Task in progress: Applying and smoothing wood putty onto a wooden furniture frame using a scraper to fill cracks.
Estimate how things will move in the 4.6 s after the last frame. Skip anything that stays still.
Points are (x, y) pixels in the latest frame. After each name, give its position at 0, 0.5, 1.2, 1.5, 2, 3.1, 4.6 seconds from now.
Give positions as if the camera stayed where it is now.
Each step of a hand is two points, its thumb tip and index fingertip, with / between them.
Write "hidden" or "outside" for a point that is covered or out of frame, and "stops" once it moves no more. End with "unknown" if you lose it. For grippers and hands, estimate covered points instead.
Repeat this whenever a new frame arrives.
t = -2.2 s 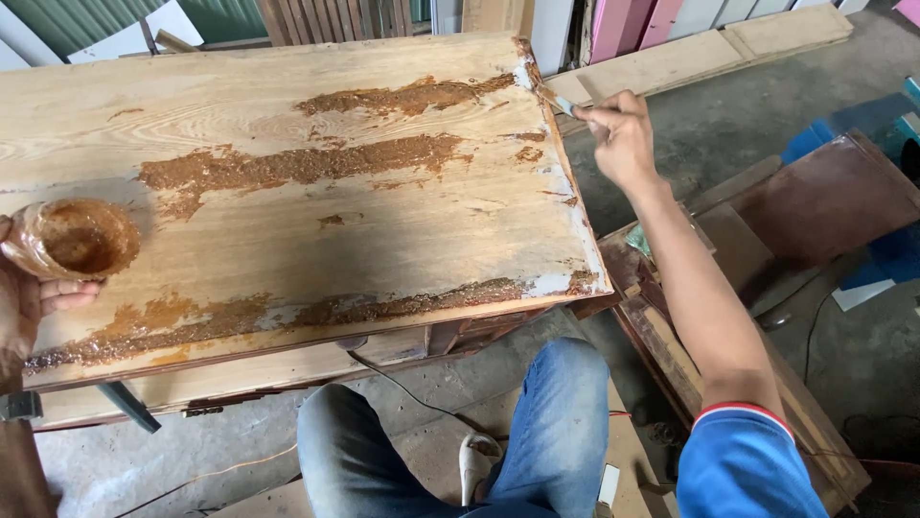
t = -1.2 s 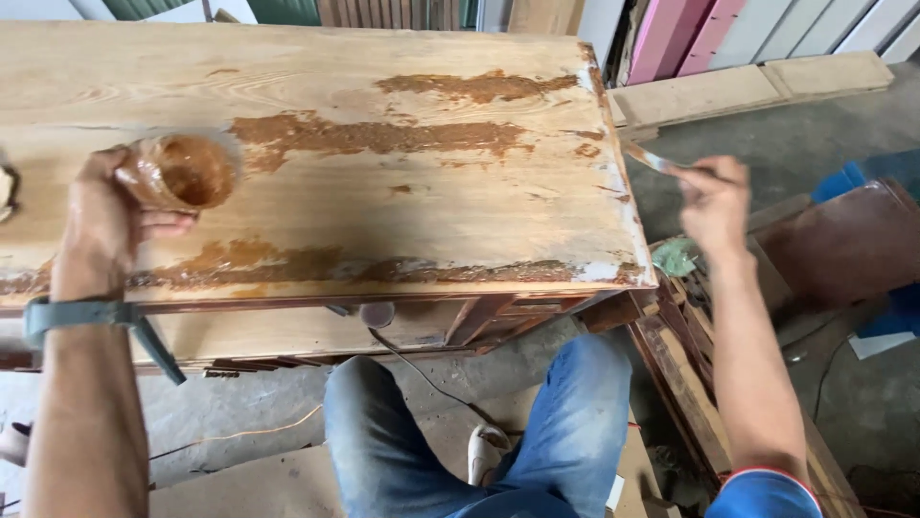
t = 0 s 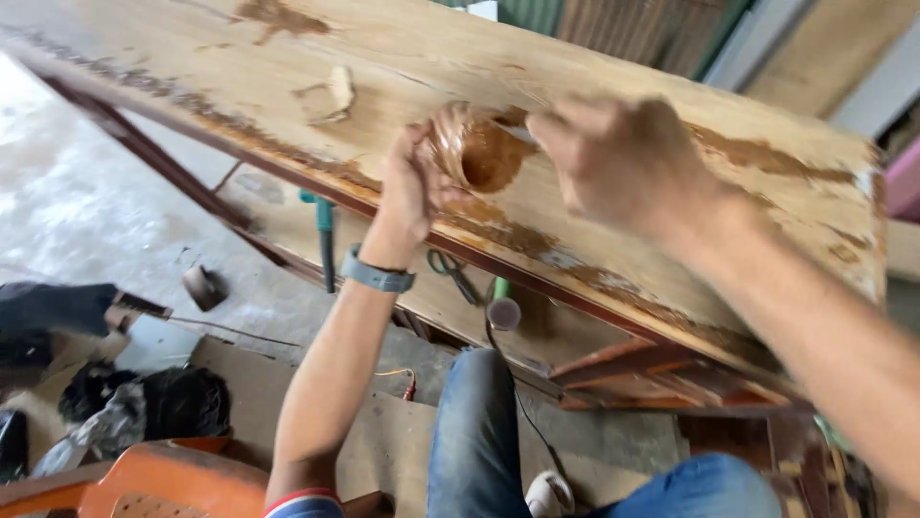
clear plastic jar of brown wood putty: (474, 151) (449, 139) (432, 108) (432, 106) (442, 112) stops
flat metal putty scraper: (522, 132) (493, 156) (521, 146) (663, 102) (631, 130) (639, 123) (625, 134)
left hand: (427, 128)/(473, 130) (401, 132)/(422, 125) (387, 115)/(401, 107) (388, 106)/(427, 104) (400, 101)/(432, 105) stops
right hand: (587, 124)/(547, 130) (521, 168)/(508, 173) (548, 164)/(539, 160) (684, 127)/(671, 110) (667, 144)/(645, 126) (678, 147)/(654, 134) (667, 156)/(643, 156)

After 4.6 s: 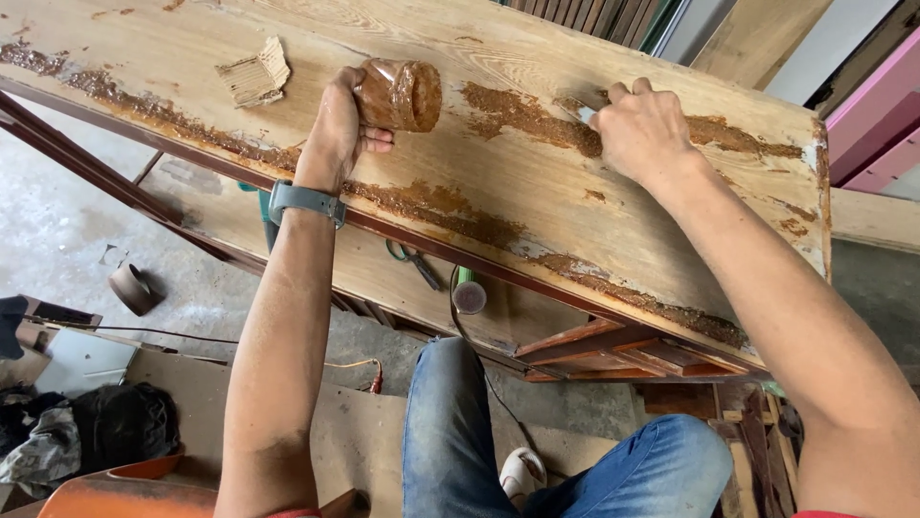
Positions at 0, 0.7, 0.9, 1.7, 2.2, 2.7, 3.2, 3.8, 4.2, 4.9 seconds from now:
clear plastic jar of brown wood putty: (397, 95) (397, 93) (399, 94) (396, 99) (393, 109) (350, 222) (476, 253) (396, 113) (268, 228) (235, 355)
flat metal putty scraper: (586, 114) (596, 95) (594, 107) (590, 104) (592, 75) (601, 85) (575, 229) (479, 188) (374, 57) (352, 62)
left hand: (349, 78)/(386, 88) (346, 78)/(390, 89) (347, 77)/(392, 91) (347, 81)/(385, 78) (348, 81)/(385, 87) (298, 215)/(334, 199) (436, 217)/(450, 230) (334, 99)/(365, 121) (205, 239)/(246, 228) (174, 372)/(214, 356)
right hand: (629, 136)/(605, 135) (629, 113)/(610, 98) (623, 123)/(611, 108) (615, 125)/(605, 109) (606, 103)/(599, 79) (631, 110)/(616, 121) (609, 217)/(587, 211) (488, 189)/(493, 172) (399, 66)/(388, 61) (383, 76)/(363, 66)

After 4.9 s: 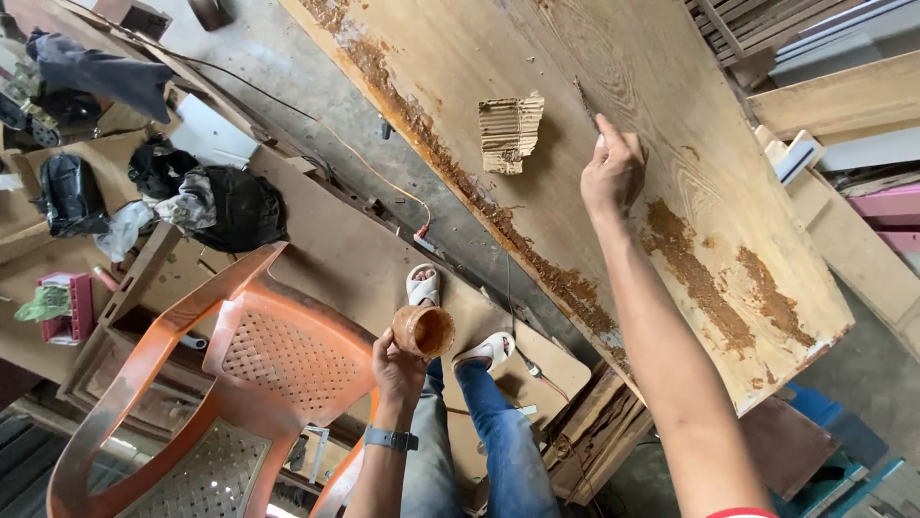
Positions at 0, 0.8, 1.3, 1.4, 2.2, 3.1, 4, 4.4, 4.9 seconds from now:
clear plastic jar of brown wood putty: (423, 331) (423, 337) (421, 343) (423, 344) (426, 341) (517, 249) (479, 245) (437, 303) (418, 337)
flat metal putty scraper: (589, 108) (588, 122) (579, 125) (587, 123) (583, 122) (549, 272) (561, 275) (678, 213) (769, 312)
left hand: (387, 328)/(408, 323) (391, 333)/(410, 331) (392, 340)/(412, 333) (393, 341)/(413, 333) (396, 336)/(417, 329) (491, 229)/(506, 235) (440, 235)/(465, 235) (407, 292)/(432, 285) (399, 329)/(414, 322)
right hand: (607, 145)/(596, 120) (595, 157)/(593, 132) (586, 160)/(589, 129) (588, 155)/(595, 125) (589, 155)/(592, 121) (563, 288)/(558, 281) (586, 290)/(579, 282) (685, 231)/(680, 233) (755, 322)/(761, 321)

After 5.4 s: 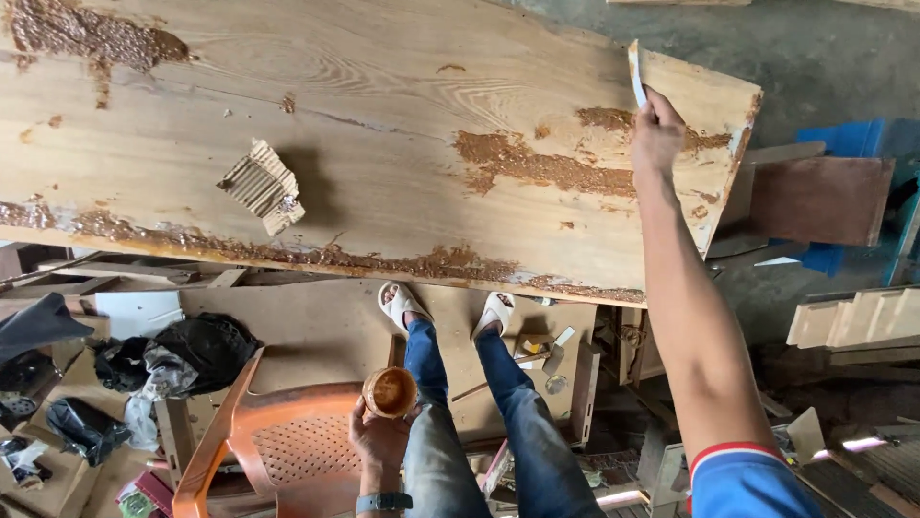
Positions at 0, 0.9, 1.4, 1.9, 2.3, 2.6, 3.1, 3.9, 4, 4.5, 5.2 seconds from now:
clear plastic jar of brown wood putty: (390, 393) (398, 396) (401, 397) (403, 399) (401, 394) (398, 396) (388, 398) (376, 402) stops
flat metal putty scraper: (637, 79) (620, 75) (626, 61) (659, 39) (541, 41) (524, 45) (573, 13) (538, 34) (533, 32) (488, 37) (531, 37)
left hand: (364, 401)/(380, 381) (371, 402)/(392, 383) (374, 403)/(394, 385) (376, 403)/(395, 386) (375, 399)/(394, 382) (370, 400)/(389, 384) (360, 404)/(379, 388) (348, 409)/(367, 392) stops
right hand: (645, 107)/(643, 87) (613, 117)/(625, 70) (627, 97)/(626, 58) (655, 72)/(648, 55) (544, 59)/(537, 58) (528, 63)/(519, 70) (577, 31)/(573, 37) (536, 72)/(542, 64) (536, 70)/(539, 62) (492, 64)/(493, 67) (528, 69)/(531, 67)

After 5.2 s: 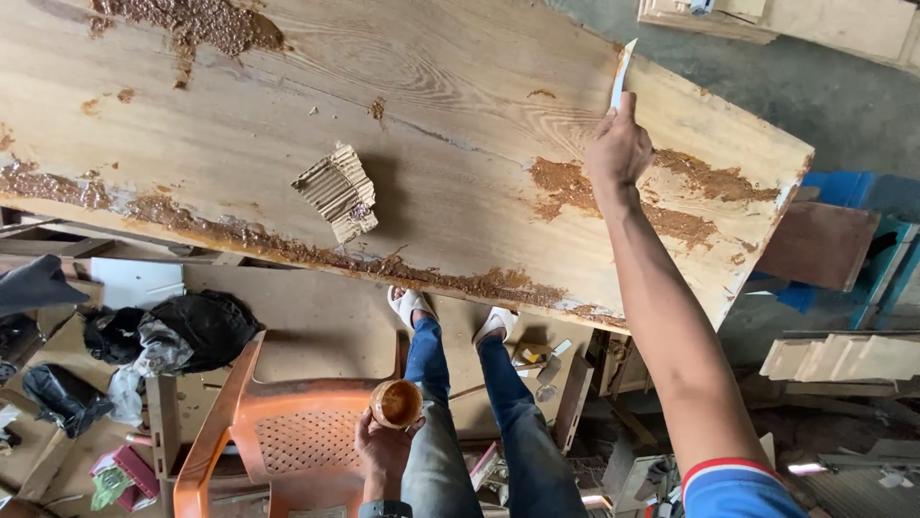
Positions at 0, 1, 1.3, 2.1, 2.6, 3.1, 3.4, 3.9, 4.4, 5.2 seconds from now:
flat metal putty scraper: (622, 75) (616, 80) (607, 70) (540, 23) (531, 15) (504, 19) outside outside outside outside
right hand: (613, 106)/(614, 104) (599, 106)/(620, 81) (590, 117)/(613, 78) (546, 69)/(551, 38) (539, 76)/(539, 33) (509, 53)/(504, 34) (462, 9)/(463, 19) outside (413, 17)/outside outside

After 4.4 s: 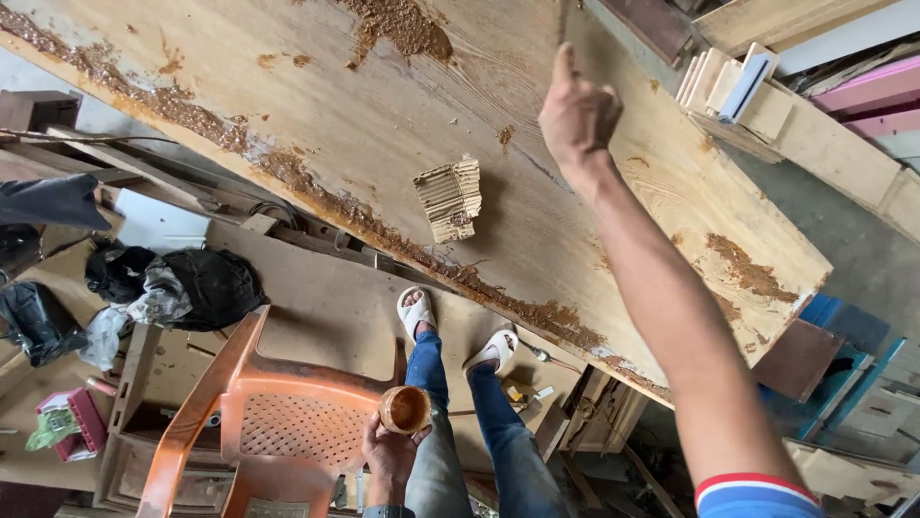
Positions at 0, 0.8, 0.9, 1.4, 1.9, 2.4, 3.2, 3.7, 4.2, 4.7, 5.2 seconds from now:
clear plastic jar of brown wood putty: (405, 410) (403, 410) (401, 411) (402, 411) (403, 414) (401, 414) (368, 412) (366, 447) outside outside outside
flat metal putty scraper: (562, 24) (614, 35) (616, 41) (575, 23) (570, 39) (569, 18) (407, 174) outside outside outside outside
left hand: (376, 413)/(396, 399) (374, 413)/(392, 398) (374, 413)/(391, 398) (375, 416)/(392, 401) (376, 417)/(393, 402) (373, 418)/(390, 402) (336, 420)/(355, 394) (318, 469)/(336, 437) outside outside outside
right hand: (561, 70)/(568, 43) (620, 45)/(618, 18) (626, 51)/(615, 44) (573, 64)/(577, 58) (565, 88)/(566, 58) (563, 52)/(555, 56) (439, 187)/(416, 205) outside/(413, 507) outside outside outside

